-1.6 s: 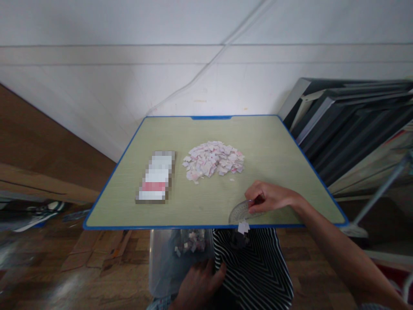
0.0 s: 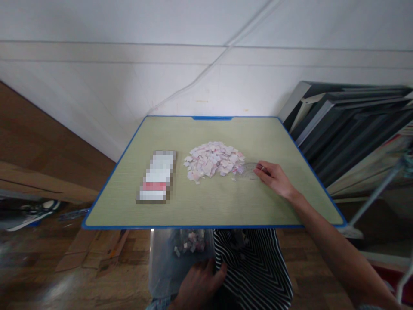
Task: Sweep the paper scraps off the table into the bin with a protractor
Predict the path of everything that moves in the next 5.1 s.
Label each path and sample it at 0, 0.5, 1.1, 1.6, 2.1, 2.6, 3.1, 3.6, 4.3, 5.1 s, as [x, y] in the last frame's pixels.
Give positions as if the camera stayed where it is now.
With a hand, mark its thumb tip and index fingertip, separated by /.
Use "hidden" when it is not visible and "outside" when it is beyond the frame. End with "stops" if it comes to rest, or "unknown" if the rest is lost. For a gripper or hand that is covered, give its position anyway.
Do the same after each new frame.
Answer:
clear plastic protractor: [249, 171] [247, 174] [242, 177] [245, 172] [250, 177] [253, 176] [251, 172] [250, 169] [252, 167] [248, 172]
right hand: [253, 169]/[259, 176] [251, 172]/[259, 178] [247, 176]/[254, 182] [251, 171]/[257, 178] [254, 175]/[261, 181] [257, 172]/[265, 179] [256, 171]/[261, 177] [256, 169]/[261, 174] [255, 166]/[261, 172] [254, 172]/[259, 178]

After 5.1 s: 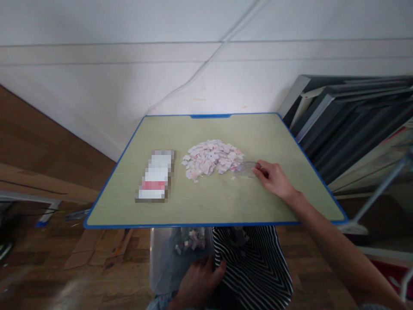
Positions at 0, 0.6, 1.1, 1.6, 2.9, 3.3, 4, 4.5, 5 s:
clear plastic protractor: [247, 170] [249, 167] [251, 168] [251, 168] [245, 169] [240, 179] [239, 191] [233, 190] [233, 182]
right hand: [253, 170]/[258, 175] [253, 166]/[257, 171] [254, 165]/[260, 172] [255, 166]/[260, 172] [249, 168]/[256, 175] [245, 178]/[255, 184] [247, 195]/[255, 200] [242, 192]/[243, 197] [240, 181]/[243, 186]

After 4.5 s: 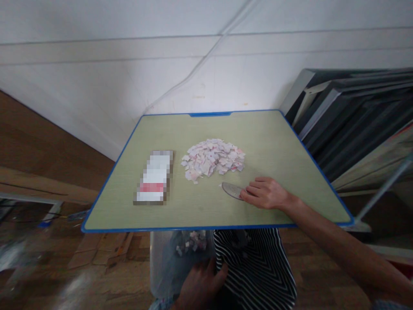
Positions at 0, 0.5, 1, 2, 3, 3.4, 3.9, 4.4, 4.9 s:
clear plastic protractor: [234, 190] [234, 182] [233, 179] [232, 182] [235, 174] [234, 180] [233, 181] [226, 189] [235, 187]
white paper scrap: hidden hidden hidden hidden [222, 185] [222, 185] [221, 190] [214, 194] [224, 194]
right hand: [243, 193]/[244, 198] [242, 182]/[245, 187] [240, 180]/[243, 185] [239, 185]/[243, 188] [240, 178]/[243, 184] [242, 181]/[247, 187] [239, 182]/[244, 186] [233, 188]/[237, 191] [241, 187]/[249, 191]

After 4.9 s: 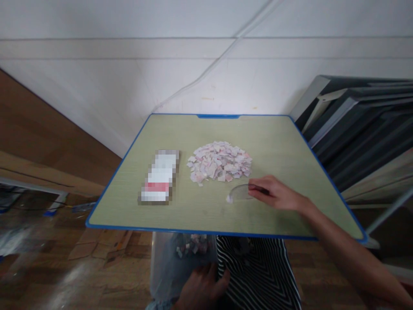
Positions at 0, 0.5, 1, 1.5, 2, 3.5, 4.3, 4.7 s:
clear plastic protractor: [241, 192] [247, 205] [241, 195] [230, 200] [227, 191] [227, 185] [209, 215] [210, 230]
white paper scrap: [230, 199] [241, 225] hidden hidden hidden hidden hidden hidden
right hand: [248, 193]/[256, 198] [251, 201]/[262, 203] [249, 194]/[256, 199] [236, 197]/[243, 202] [235, 191]/[247, 198] [235, 184]/[243, 190] [216, 217]/[223, 216] [218, 233]/[224, 228]

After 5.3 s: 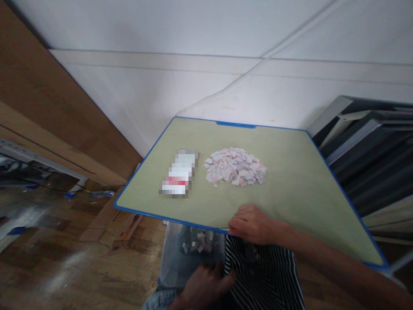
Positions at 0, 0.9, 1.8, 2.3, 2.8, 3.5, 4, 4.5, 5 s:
clear plastic protractor: [221, 230] [263, 167] [253, 180] [254, 183] [252, 192] [250, 194] [251, 191] [248, 193] [250, 186]
pink paper scrap: hidden hidden [240, 191] [240, 192] [242, 205] [238, 207] [237, 207] [237, 204] [239, 186]
left hand: [222, 283]/[234, 272] [221, 282]/[233, 271] [216, 286]/[234, 273] stops
right hand: [229, 232]/[236, 232] [268, 166]/[269, 169] [257, 182]/[260, 185] [258, 184]/[261, 187] [255, 190]/[260, 193] [254, 192]/[260, 197] [255, 191]/[259, 195] [253, 193]/[255, 196] [255, 187]/[256, 190]

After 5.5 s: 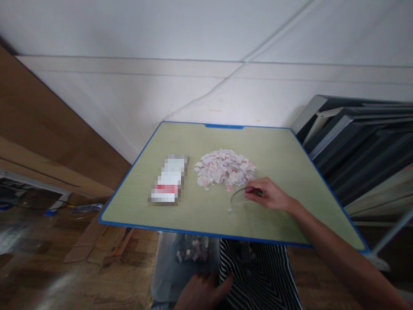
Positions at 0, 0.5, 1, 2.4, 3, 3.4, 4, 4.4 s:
clear plastic protractor: [241, 196] [242, 199] [239, 197] [239, 194] [226, 210] [227, 201] [205, 225] [238, 199]
right hand: [245, 195]/[250, 199] [244, 199]/[250, 202] [243, 196]/[247, 199] [247, 196]/[253, 201] [232, 213]/[237, 221] [232, 205]/[238, 213] [212, 230]/[216, 235] [243, 204]/[248, 212]

